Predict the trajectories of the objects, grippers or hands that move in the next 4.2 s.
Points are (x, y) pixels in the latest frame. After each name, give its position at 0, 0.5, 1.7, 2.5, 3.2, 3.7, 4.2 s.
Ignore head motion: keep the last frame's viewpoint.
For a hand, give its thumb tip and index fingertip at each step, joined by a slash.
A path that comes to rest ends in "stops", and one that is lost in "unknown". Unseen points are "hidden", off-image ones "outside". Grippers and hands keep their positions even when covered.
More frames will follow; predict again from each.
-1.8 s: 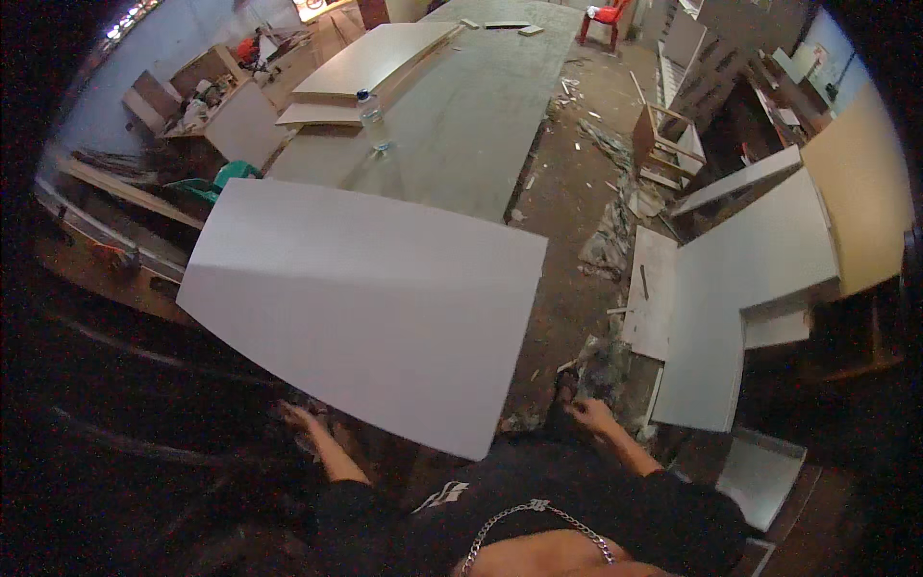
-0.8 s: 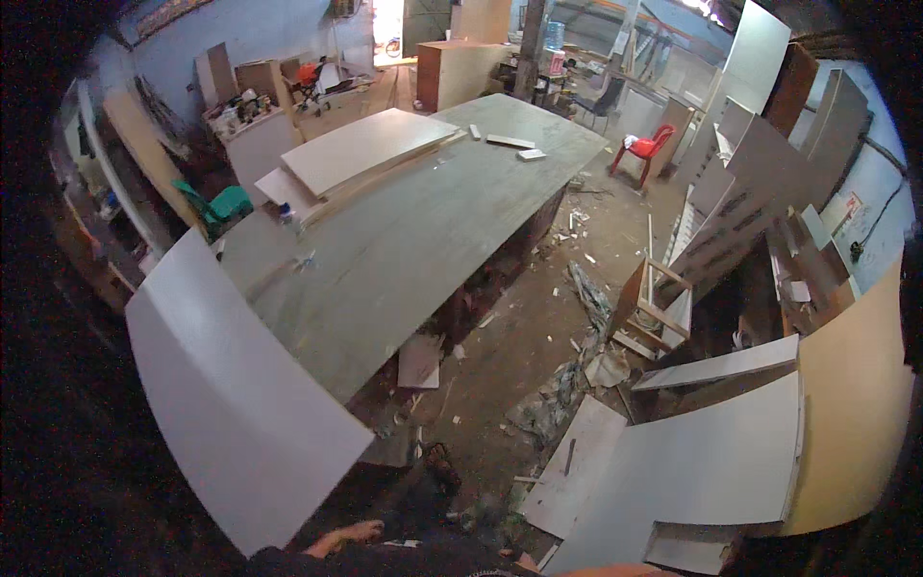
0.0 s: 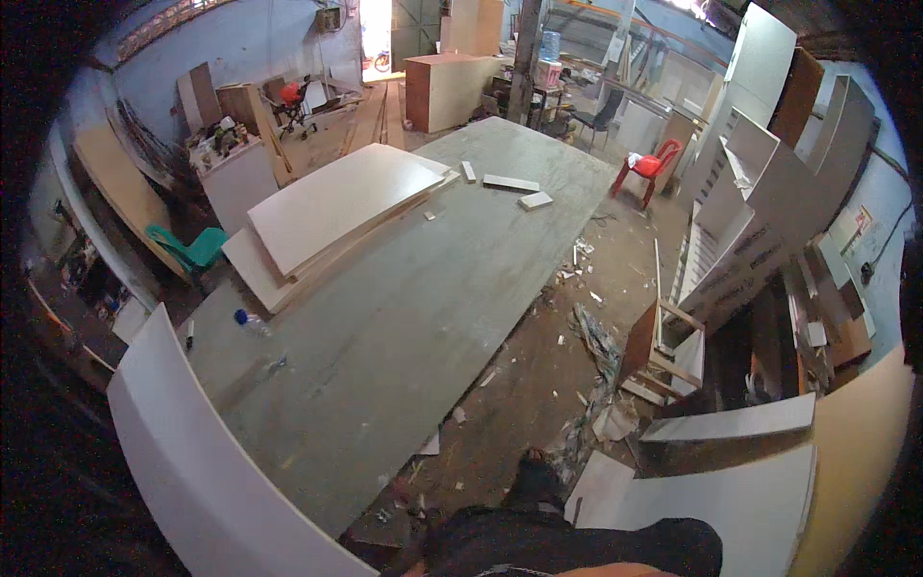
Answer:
cream laminated panel: (343, 201) (343, 201) (343, 201) (340, 200) (371, 222) (404, 263) (453, 328)
left hand: (439, 541)/(436, 536) (473, 508)/(464, 512) (457, 501)/(461, 502) (315, 259)/(320, 273) (332, 288)/(325, 292) (441, 389)/(430, 385) (474, 446)/(464, 443)
right hand: (556, 507)/(561, 503) (596, 414)/(596, 409) (513, 387)/(512, 384) (435, 193)/(441, 202) (475, 237)/(478, 246) (510, 208)/(512, 214) (518, 250)/(526, 258)

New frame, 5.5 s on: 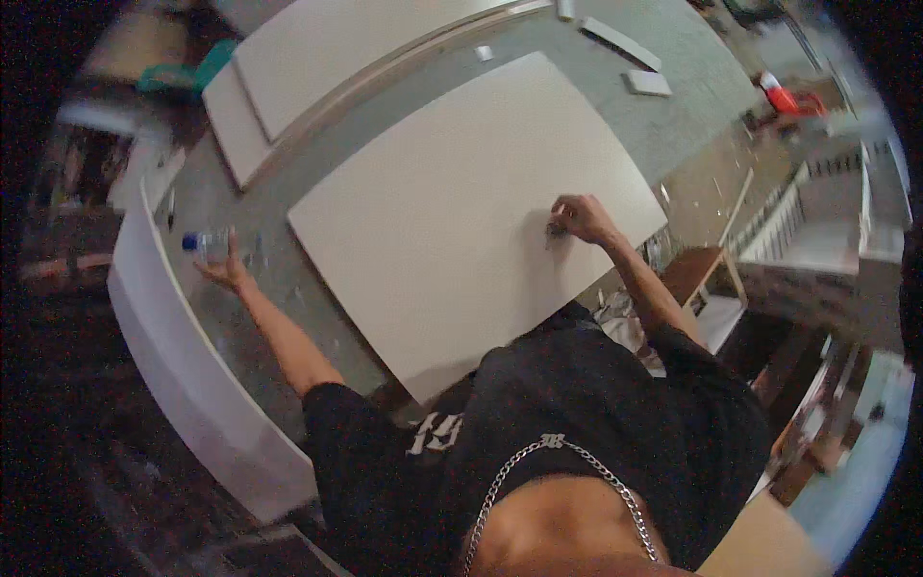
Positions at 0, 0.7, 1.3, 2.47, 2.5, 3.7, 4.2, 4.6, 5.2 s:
clear plastic bottle with blue cap: (224, 245) (325, 268) (585, 190) (565, 164) (560, 157) (407, 61) (449, 64) stops
small crumpled rag: (555, 228) (573, 172) (583, 163) (555, 124) (551, 118) (611, 194) (613, 204) (615, 208) (612, 200)
left hand: (226, 224)/(209, 237) (313, 273)/(281, 267) (574, 227)/(538, 198) (567, 185)/(520, 169) (562, 178)/(516, 162) (406, 80)/(362, 93) (448, 95)/(433, 100) (464, 93)/(439, 89) (468, 91)/(434, 90)
right hand: (557, 203)/(559, 200) (593, 182)/(592, 178) (586, 157)/(586, 158) (569, 130)/(561, 121) (566, 124)/(557, 114) (612, 185)/(612, 178) (619, 208)/(616, 192) (618, 205)/(621, 200) (611, 188)/(616, 194)

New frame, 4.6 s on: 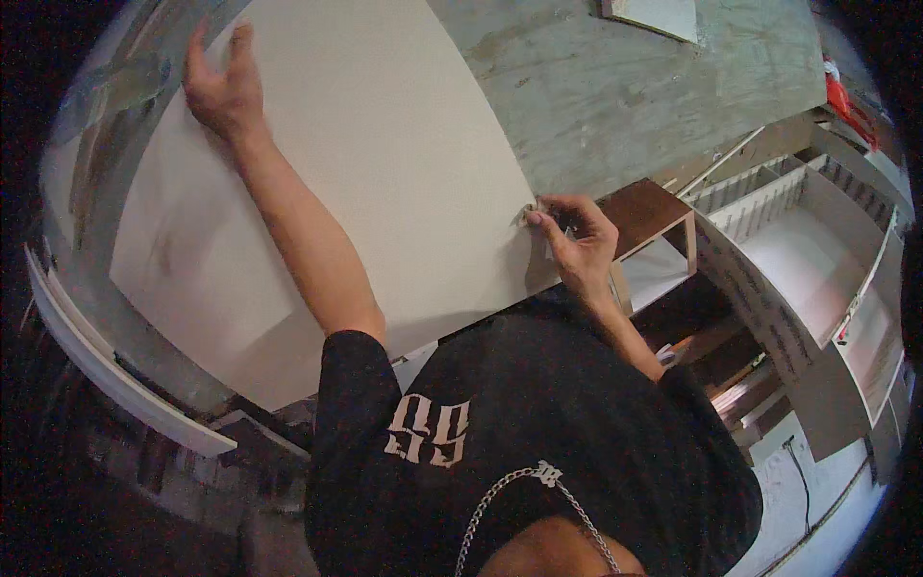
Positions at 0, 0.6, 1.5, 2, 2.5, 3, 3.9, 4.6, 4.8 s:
small crumpled rag: (528, 216) (524, 207) (509, 151) (509, 165) (526, 222) (535, 237) (527, 201) (525, 176) (540, 227)
left hand: (245, 22)/(208, 28) (256, 11)/(215, 20) (255, 7)/(220, 14) (246, 12)/(218, 18) (231, 9)/(206, 16) (225, 2)/(202, 9) outside/(209, 2) outside/(215, 1) (236, 6)/(208, 13)
right hand: (533, 216)/(544, 205) (526, 190)/(534, 198) (517, 159)/(524, 167) (522, 177)/(529, 183) (536, 224)/(543, 225) (544, 239)/(549, 243) (536, 202)/(540, 204) (538, 189)/(544, 194) (541, 214)/(547, 216)

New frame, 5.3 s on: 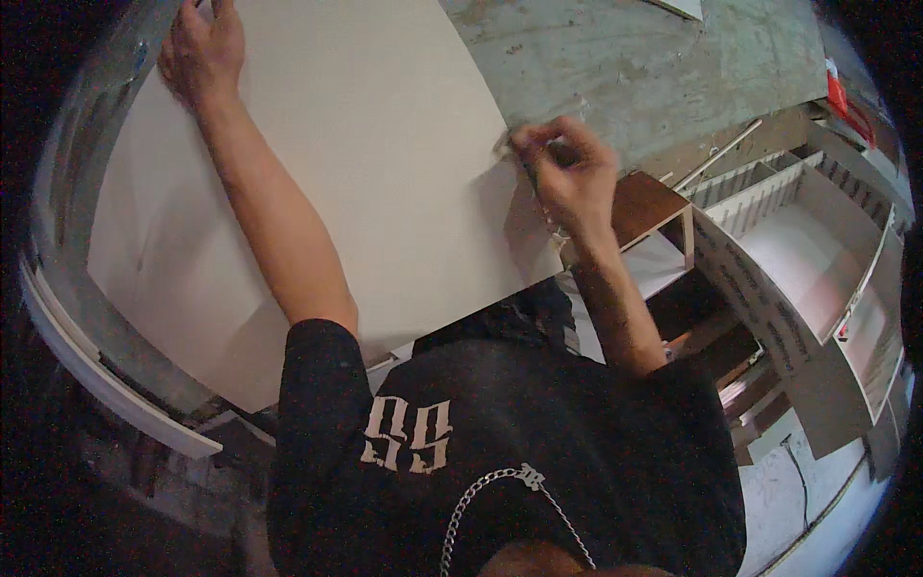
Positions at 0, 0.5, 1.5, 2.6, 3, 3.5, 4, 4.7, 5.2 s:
small crumpled rag: (509, 143) (524, 221) (517, 170) (481, 85) (485, 93) (499, 139) outside outside outside
right hand: (524, 151)/(532, 146) (532, 230)/(527, 216) (524, 161)/(535, 166) (495, 83)/(506, 92) (485, 76)/(499, 83) (510, 113)/(522, 119) outside outside outside

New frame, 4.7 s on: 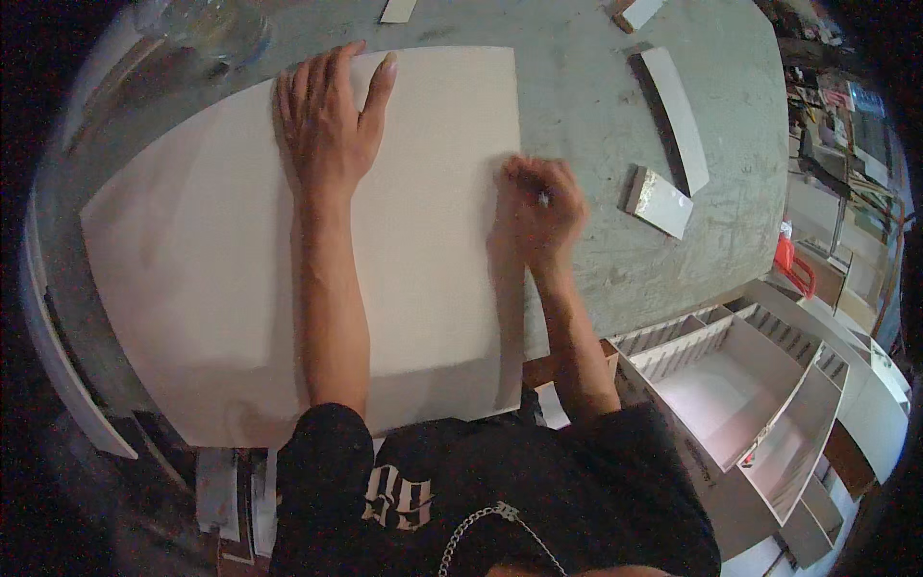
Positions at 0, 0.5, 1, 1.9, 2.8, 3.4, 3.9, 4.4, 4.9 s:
small crumpled rag: (512, 167) (507, 179) (509, 144) (505, 140) (515, 102) (517, 106) (524, 59) (523, 109) (520, 58)
right hand: (510, 174)/(518, 168) (510, 177)/(520, 181) (513, 157)/(522, 159) (513, 132)/(523, 146) (518, 90)/(529, 105) (517, 87)/(528, 98) (521, 62)/(533, 77) (521, 90)/(530, 103) (522, 51)/(527, 55)

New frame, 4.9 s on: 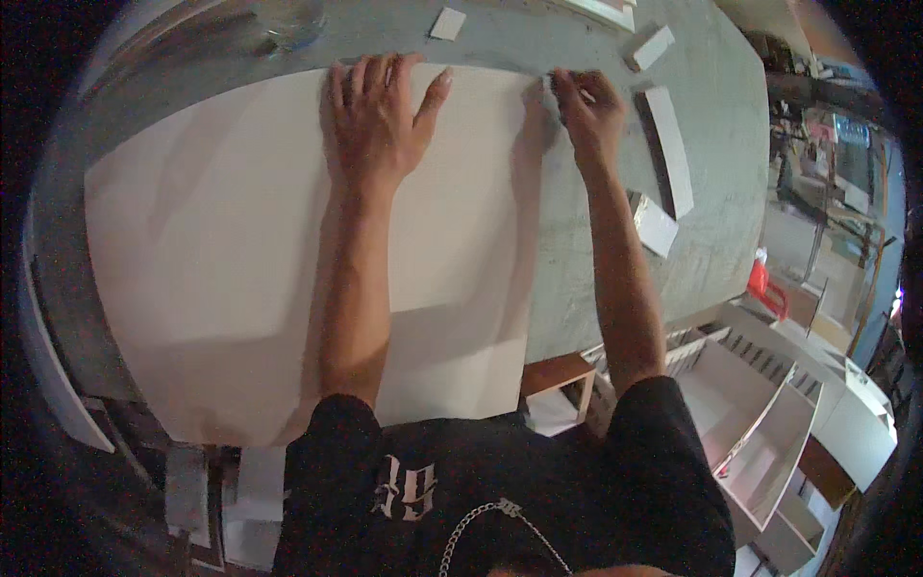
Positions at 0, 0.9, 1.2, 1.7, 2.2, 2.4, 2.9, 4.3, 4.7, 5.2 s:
cream laminated panel: (317, 245) (311, 250) (324, 237) (359, 256) stops
small crumpled rag: (551, 87) (515, 402) (509, 394) (512, 408) (505, 380) (507, 397) (510, 401) (551, 376) (519, 360) (510, 339)
left hand: (448, 77)/(416, 55) (399, 61)/(373, 41) (414, 52)/(386, 31) (548, 315)/(553, 298) (540, 321)/(543, 303) (543, 321)/(544, 304) (541, 317)/(545, 299) (564, 318)/(565, 298) stops
right hand: (555, 80)/(557, 84) (517, 412)/(523, 409) (503, 404)/(512, 399) (512, 409)/(518, 408) (506, 394)/(514, 396) (508, 401)/(515, 403) (508, 399)/(513, 404) (572, 354)/(570, 354) (514, 374)/(519, 376) (520, 351)/(524, 349)

